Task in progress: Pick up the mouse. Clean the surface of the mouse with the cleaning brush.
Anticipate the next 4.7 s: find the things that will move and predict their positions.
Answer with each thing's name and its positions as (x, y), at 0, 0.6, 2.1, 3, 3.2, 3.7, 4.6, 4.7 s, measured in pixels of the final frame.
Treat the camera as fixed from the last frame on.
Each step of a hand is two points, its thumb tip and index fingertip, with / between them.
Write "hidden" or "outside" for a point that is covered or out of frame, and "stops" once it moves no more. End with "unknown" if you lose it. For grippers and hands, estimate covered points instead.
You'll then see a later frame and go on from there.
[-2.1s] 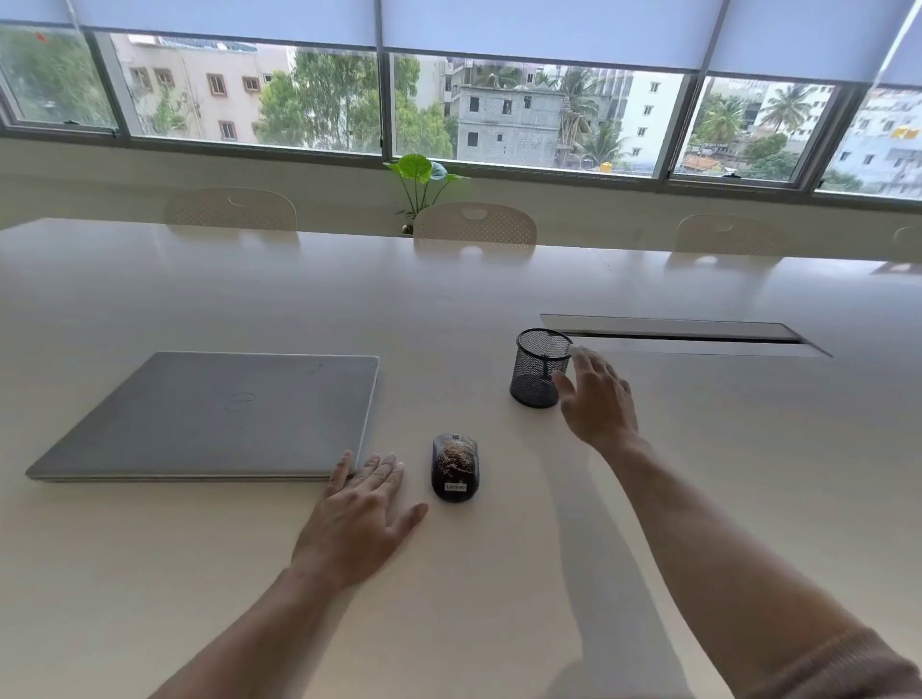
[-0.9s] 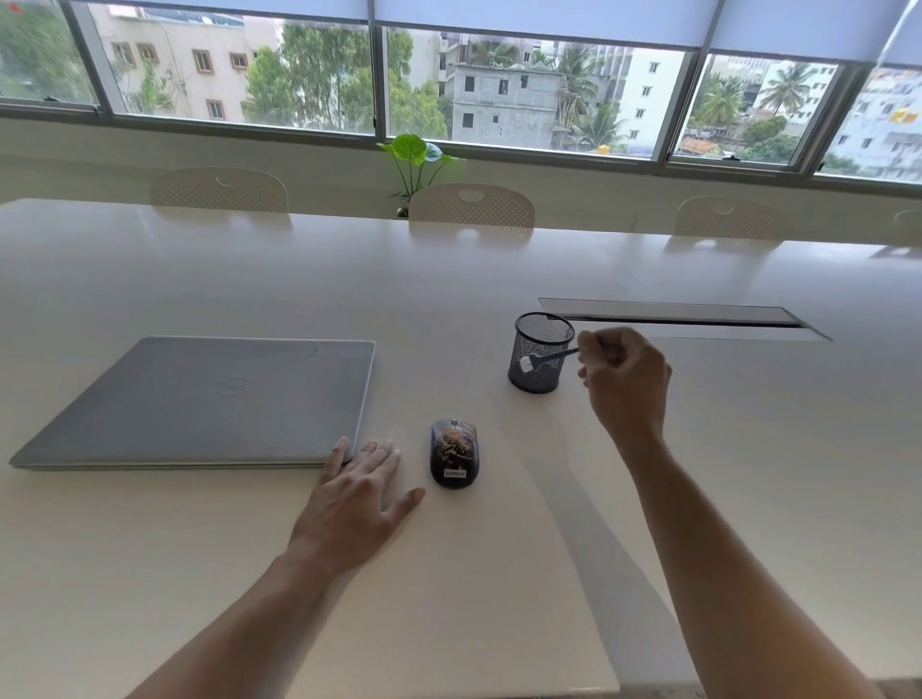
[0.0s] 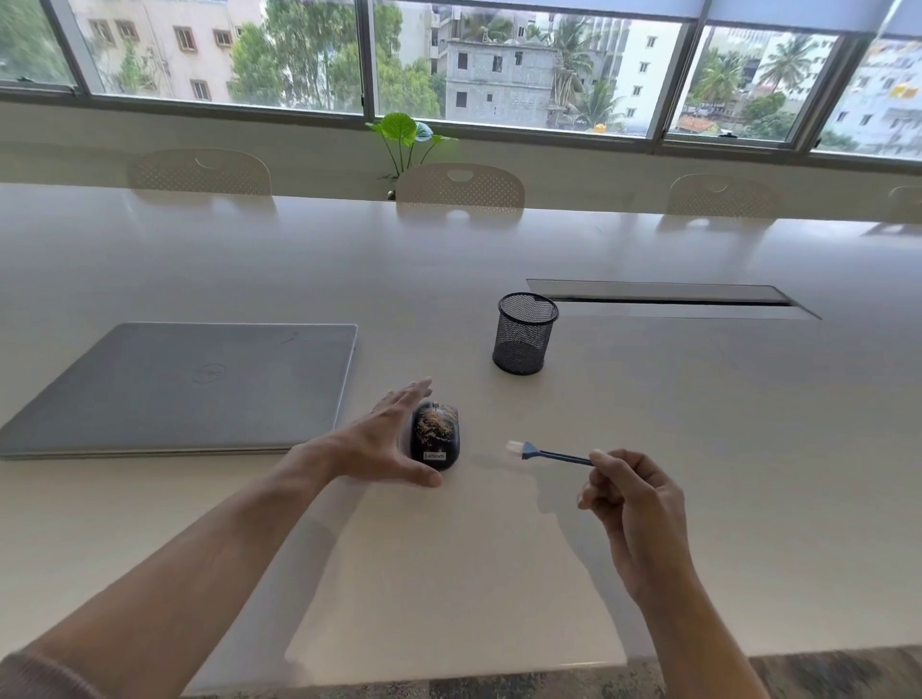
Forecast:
blue cleaning brush with white bristles: (563, 457) (563, 463) (540, 663) outside outside outside outside outside
black Lenovo computer mouse: (435, 435) (435, 436) outside outside outside outside outside outside
left hand: (443, 482)/(429, 380) (433, 482)/(444, 389) outside/(379, 606) outside outside outside outside outside
right hand: (590, 459)/(599, 467) (591, 466)/(590, 466) (588, 664)/(573, 666) outside outside outside outside outside

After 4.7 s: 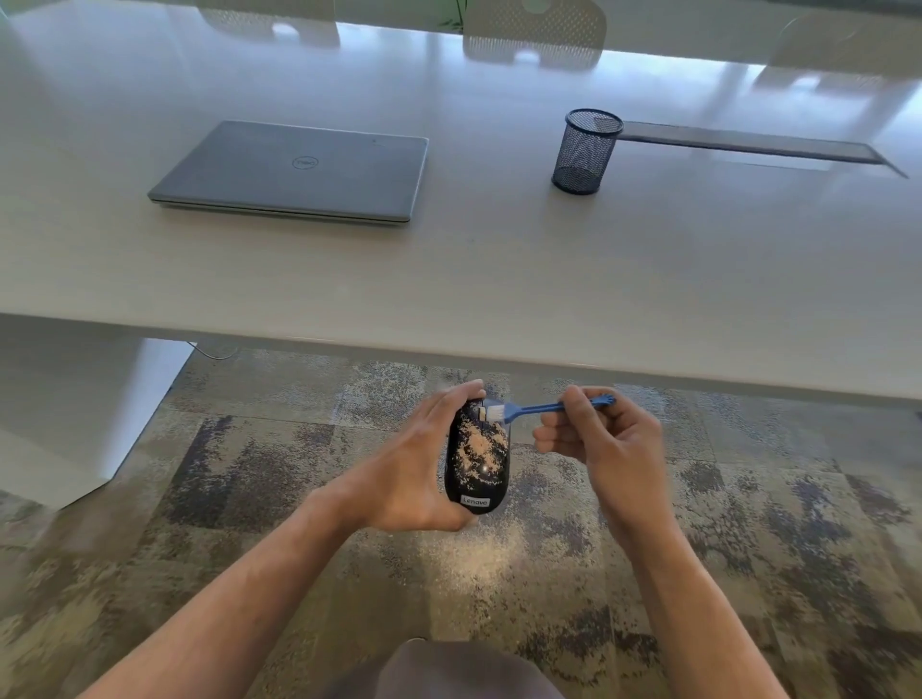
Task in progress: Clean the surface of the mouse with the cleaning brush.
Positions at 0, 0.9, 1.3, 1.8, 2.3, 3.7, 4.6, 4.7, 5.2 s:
blue cleaning brush with white bristles: (549, 408) (573, 436) (581, 443) (554, 449) (573, 469) (565, 471) (584, 404) (583, 418) (572, 398)
black Lenovo computer mouse: (478, 455) (475, 457) (482, 460) (478, 453) (481, 450) (487, 438) (491, 460) (489, 458) (492, 466)
left hand: (479, 520)/(479, 385) (473, 523)/(478, 389) (480, 526)/(483, 391) (478, 520)/(480, 387) (482, 516)/(481, 384) (490, 503)/(489, 372) (487, 523)/(496, 389) (485, 521)/(493, 389) (490, 534)/(498, 396)
right hand: (575, 396)/(557, 404) (596, 422)/(578, 429) (604, 432)/(587, 437) (581, 440)/(565, 444) (599, 462)/(585, 462) (594, 464)/(585, 462) (603, 392)/(594, 398) (603, 406)/(593, 415) (589, 387)/(584, 392)

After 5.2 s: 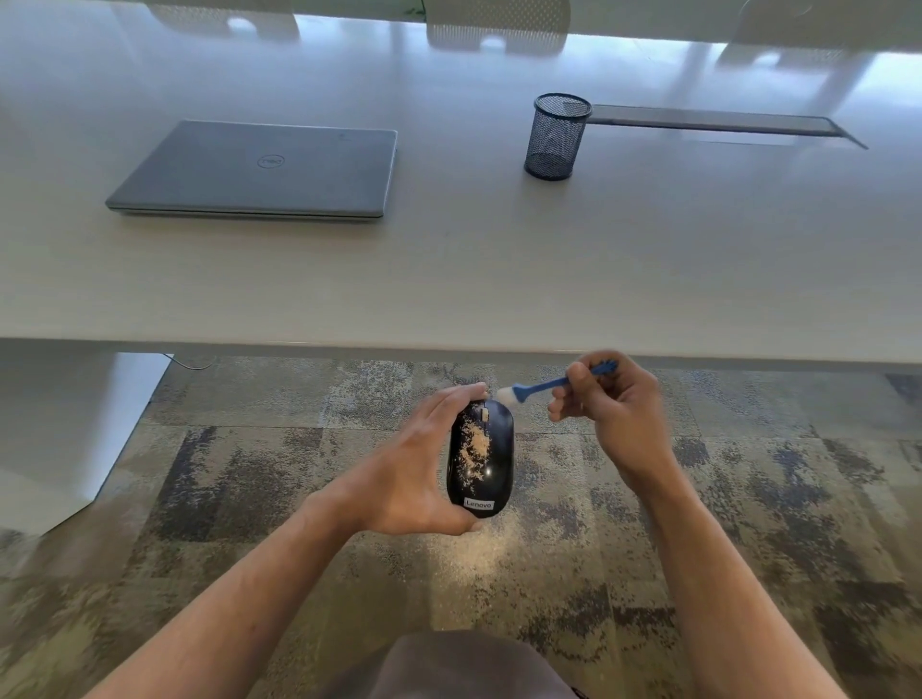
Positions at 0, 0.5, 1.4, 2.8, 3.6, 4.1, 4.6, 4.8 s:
blue cleaning brush with white bristles: (556, 383) (559, 440) (526, 442) (559, 375) (572, 387) (551, 411) (558, 393) (568, 378)
left hand: (484, 524)/(483, 387) (480, 519)/(476, 382) (475, 520)/(468, 384) (484, 511)/(478, 377) (486, 510)/(478, 376) (485, 505)/(478, 374) (484, 512)/(480, 378) (484, 513)/(483, 380)
right hand: (573, 372)/(568, 376) (577, 416)/(568, 427) (539, 414)/(536, 429) (575, 358)/(569, 366) (590, 368)/(582, 379) (574, 380)/(563, 395) (580, 364)/(569, 382) (587, 358)/(575, 371)

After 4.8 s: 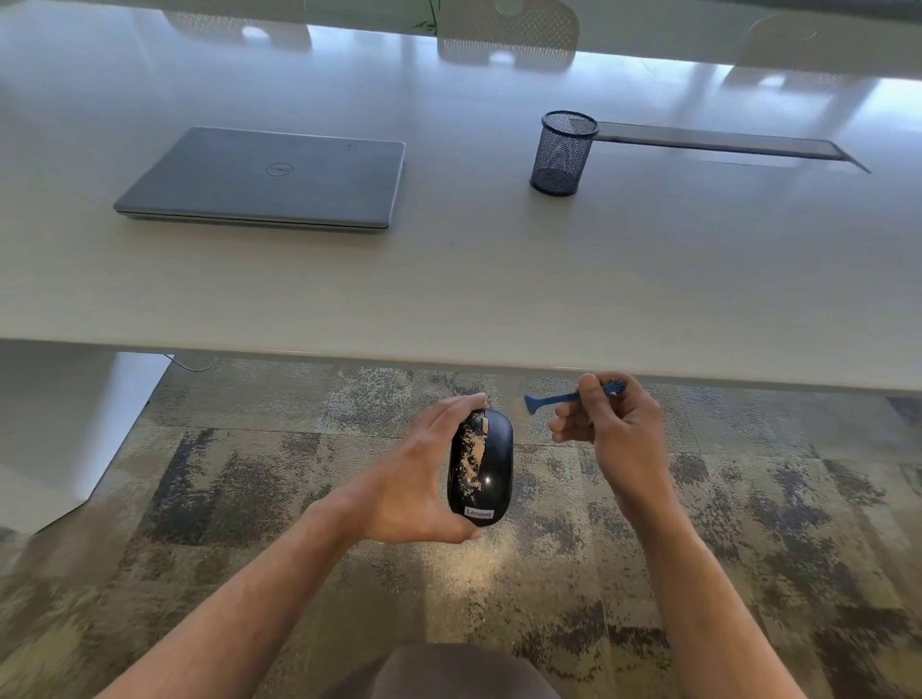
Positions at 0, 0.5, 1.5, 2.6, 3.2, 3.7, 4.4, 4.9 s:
blue cleaning brush with white bristles: (569, 396) (520, 387) (467, 412) (464, 406) (449, 397) (419, 399) (449, 446) (445, 477)
black Lenovo computer mouse: (481, 467) (486, 467) (483, 488) (480, 474) (482, 474) (485, 473) (493, 462) (495, 461)
left hand: (481, 531)/(484, 396) (484, 530)/(492, 388) (486, 549)/(486, 403) (481, 538)/(477, 393) (465, 458)/(465, 394) (436, 406)/(440, 398) (448, 443)/(444, 421) (441, 475)/(434, 461)
right hand: (589, 377)/(576, 389) (534, 389)/(532, 387) (490, 423)/(485, 412) (486, 509)/(493, 419) (485, 506)/(497, 419) (486, 509)/(501, 420) (495, 500)/(512, 415) (500, 500)/(514, 414)

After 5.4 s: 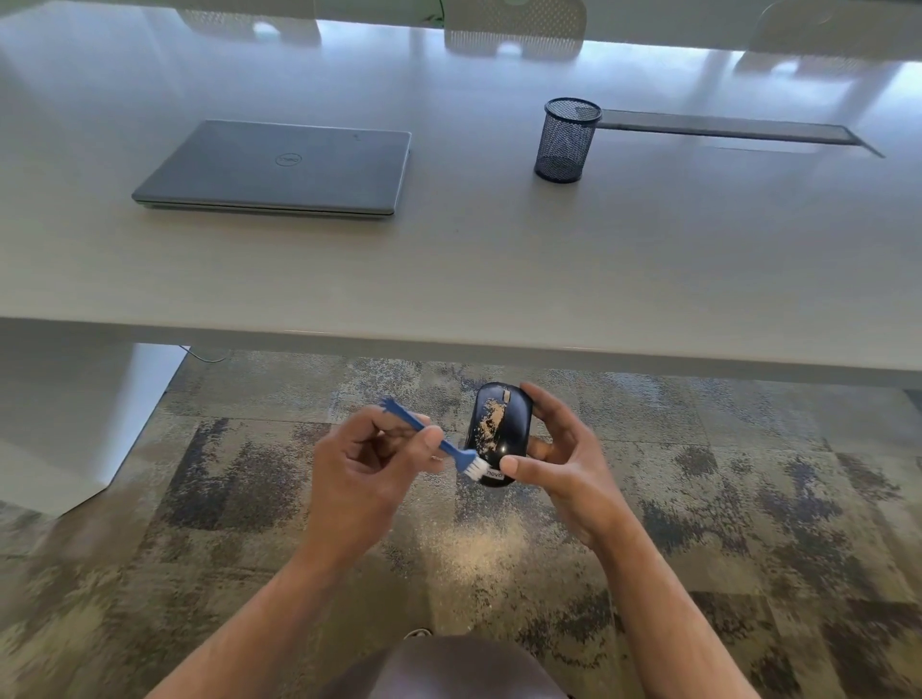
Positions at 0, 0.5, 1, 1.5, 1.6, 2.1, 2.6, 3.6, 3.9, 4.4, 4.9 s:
blue cleaning brush with white bristles: (435, 440) (423, 415) (438, 412) (463, 416) (447, 406) (470, 413) (447, 395) (446, 394) (422, 383) (432, 387) (460, 409)
black Lenovo computer mouse: (497, 434) (498, 436) (498, 434) (495, 438) (497, 438) (494, 435) (496, 439) (481, 447) (482, 452) (476, 462) (481, 467)
left hand: (431, 430)/(421, 424) (424, 409)/(414, 406) (440, 403)/(432, 396) (463, 406)/(455, 403) (449, 400)/(444, 397) (468, 401)/(458, 397) (447, 381)/(442, 378) (446, 382)/(443, 382) (424, 372)/(421, 371) (433, 376)/(431, 373) (459, 392)/(454, 387)
right hand: (504, 469)/(517, 391) (505, 472)/(517, 392) (503, 467)/(515, 391) (499, 474)/(513, 394) (501, 475)/(515, 394) (497, 467)/(511, 390) (503, 471)/(513, 394) (487, 480)/(500, 399) (487, 488)/(501, 404) (482, 498)/(494, 411) (486, 503)/(499, 414)

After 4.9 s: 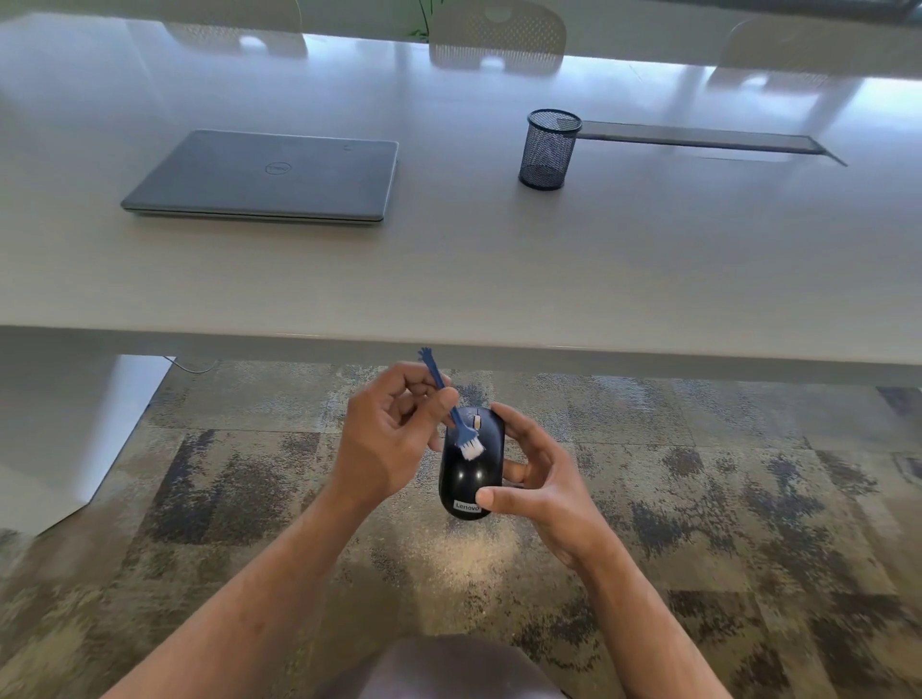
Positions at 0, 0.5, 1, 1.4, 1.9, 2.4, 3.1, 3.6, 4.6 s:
blue cleaning brush with white bristles: (451, 405) (467, 422) (425, 389) (472, 426) (420, 385) (443, 396) (446, 383) (440, 375) (447, 415)
black Lenovo computer mouse: (473, 463) (475, 463) (476, 464) (477, 465) (479, 473) (476, 480) (477, 483) (495, 466) (531, 438)
left hand: (449, 389)/(445, 383) (469, 409)/(466, 403) (432, 379)/(426, 378) (473, 412)/(467, 405) (420, 368)/(416, 368) (445, 379)/(439, 376) (447, 368)/(443, 365) (439, 367)/(436, 362) (443, 416)/(437, 411)
right hand: (478, 497)/(489, 411) (483, 494)/(494, 411) (482, 497)/(494, 414) (482, 496)/(494, 414) (484, 506)/(495, 419) (485, 512)/(490, 423) (486, 517)/(488, 424) (506, 500)/(508, 415) (549, 472)/(521, 385)

